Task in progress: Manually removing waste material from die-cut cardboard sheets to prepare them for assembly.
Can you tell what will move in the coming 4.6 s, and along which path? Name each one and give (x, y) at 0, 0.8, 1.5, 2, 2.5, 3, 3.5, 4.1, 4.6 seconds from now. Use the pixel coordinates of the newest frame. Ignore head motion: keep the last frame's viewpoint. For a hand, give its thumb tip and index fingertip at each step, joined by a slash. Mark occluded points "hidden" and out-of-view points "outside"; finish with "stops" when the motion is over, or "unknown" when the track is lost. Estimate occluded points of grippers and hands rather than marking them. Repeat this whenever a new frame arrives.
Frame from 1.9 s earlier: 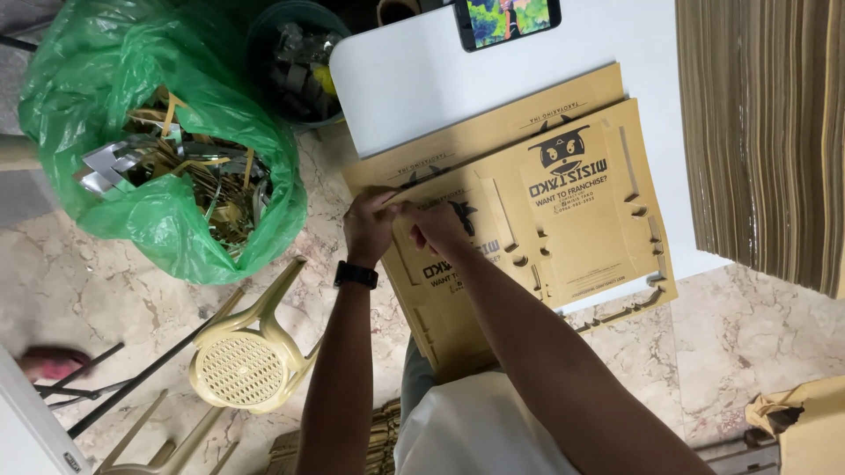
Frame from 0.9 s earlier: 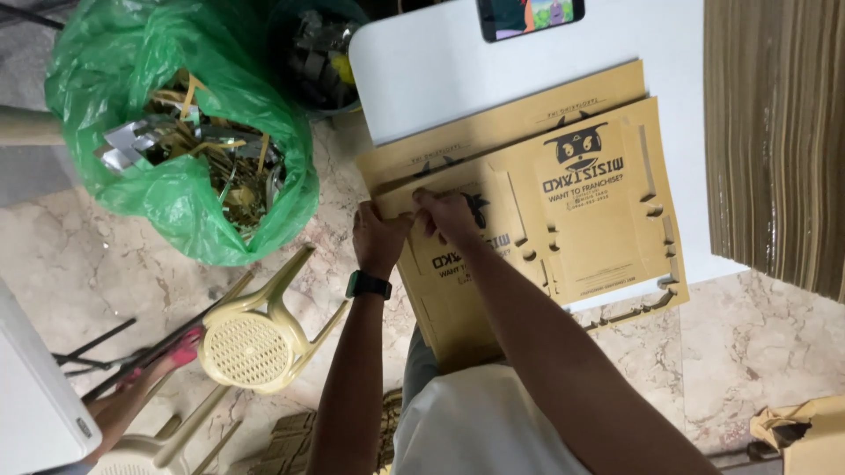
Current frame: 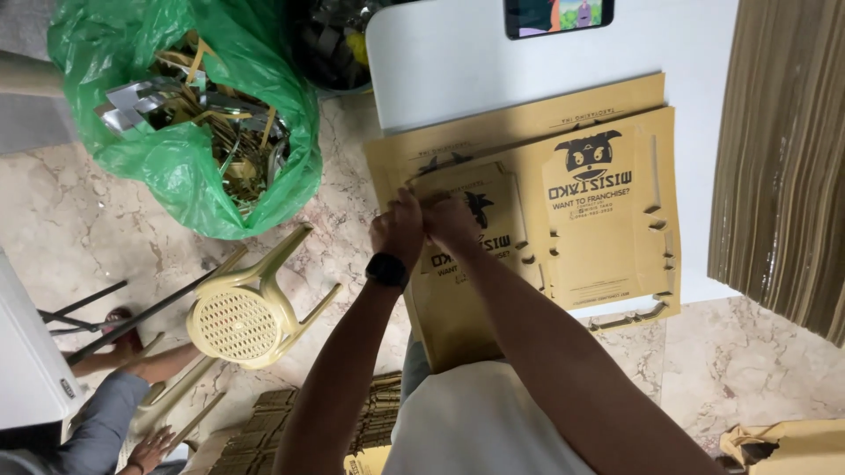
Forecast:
left hand: (412, 211)/(402, 188) (412, 210)/(387, 206) (416, 185)/(409, 178) (422, 209)/(418, 194) (417, 221)/(395, 215) (424, 243)/(410, 232) (415, 243)/(431, 251) (408, 229)/(412, 246) (431, 257)/(437, 270)
right hand: (404, 214)/(416, 231) (409, 204)/(422, 225) (411, 191)/(425, 226) (446, 226)/(448, 223) (424, 246)/(431, 253) (431, 267)/(437, 279) (425, 282)/(445, 295) (423, 276)/(444, 288) (444, 284)/(451, 288)

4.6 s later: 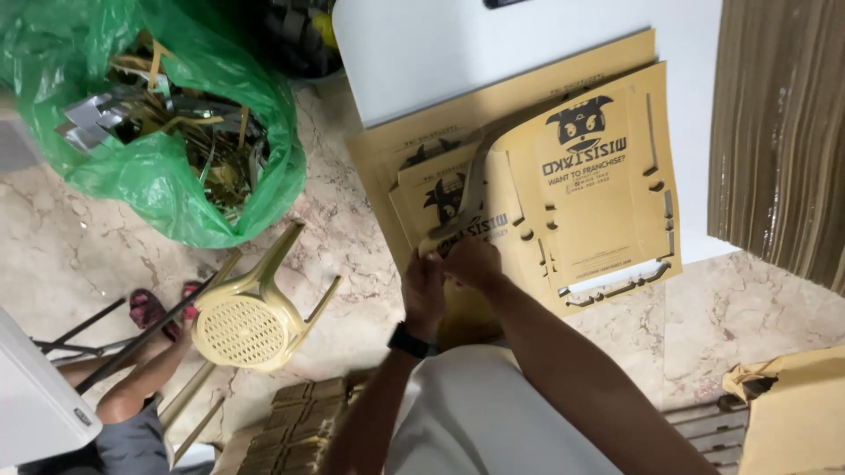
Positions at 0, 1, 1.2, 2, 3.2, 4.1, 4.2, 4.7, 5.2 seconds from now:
printed die-cut cardboard sheet: (549, 205) (537, 225) (546, 218) (551, 216) (543, 213) (544, 207) (544, 210) (533, 216) (536, 216)
left hand: (428, 251)/(435, 262) (437, 298)/(414, 290) (440, 279)/(418, 277) (447, 290)/(425, 273) (446, 305)/(438, 304) (447, 301)/(431, 292) (452, 302)/(431, 290) (452, 323)/(441, 329) (489, 301)/(485, 297)
right hand: (444, 274)/(451, 277) (439, 273)/(450, 286) (452, 292)/(458, 301) (449, 302)/(456, 305) (462, 302)/(480, 310) (437, 306)/(454, 319) (446, 303)/(462, 315) (440, 310)/(466, 313) (501, 319)/(526, 311)

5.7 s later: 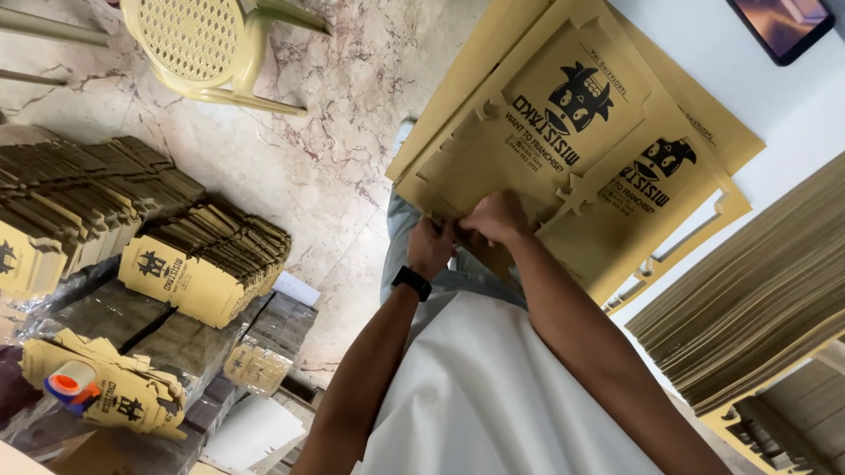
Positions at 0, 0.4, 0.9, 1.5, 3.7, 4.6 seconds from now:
left hand: (456, 221)/(449, 227) (451, 228)/(448, 243) (426, 194)/(410, 196) (426, 184)/(405, 176) (455, 224)/(445, 203) (498, 253)/(562, 185)
right hand: (457, 225)/(473, 233) (462, 222)/(474, 231) (416, 185)/(441, 207) (428, 178)/(449, 202) (433, 189)/(445, 197) (498, 263)/(469, 253)

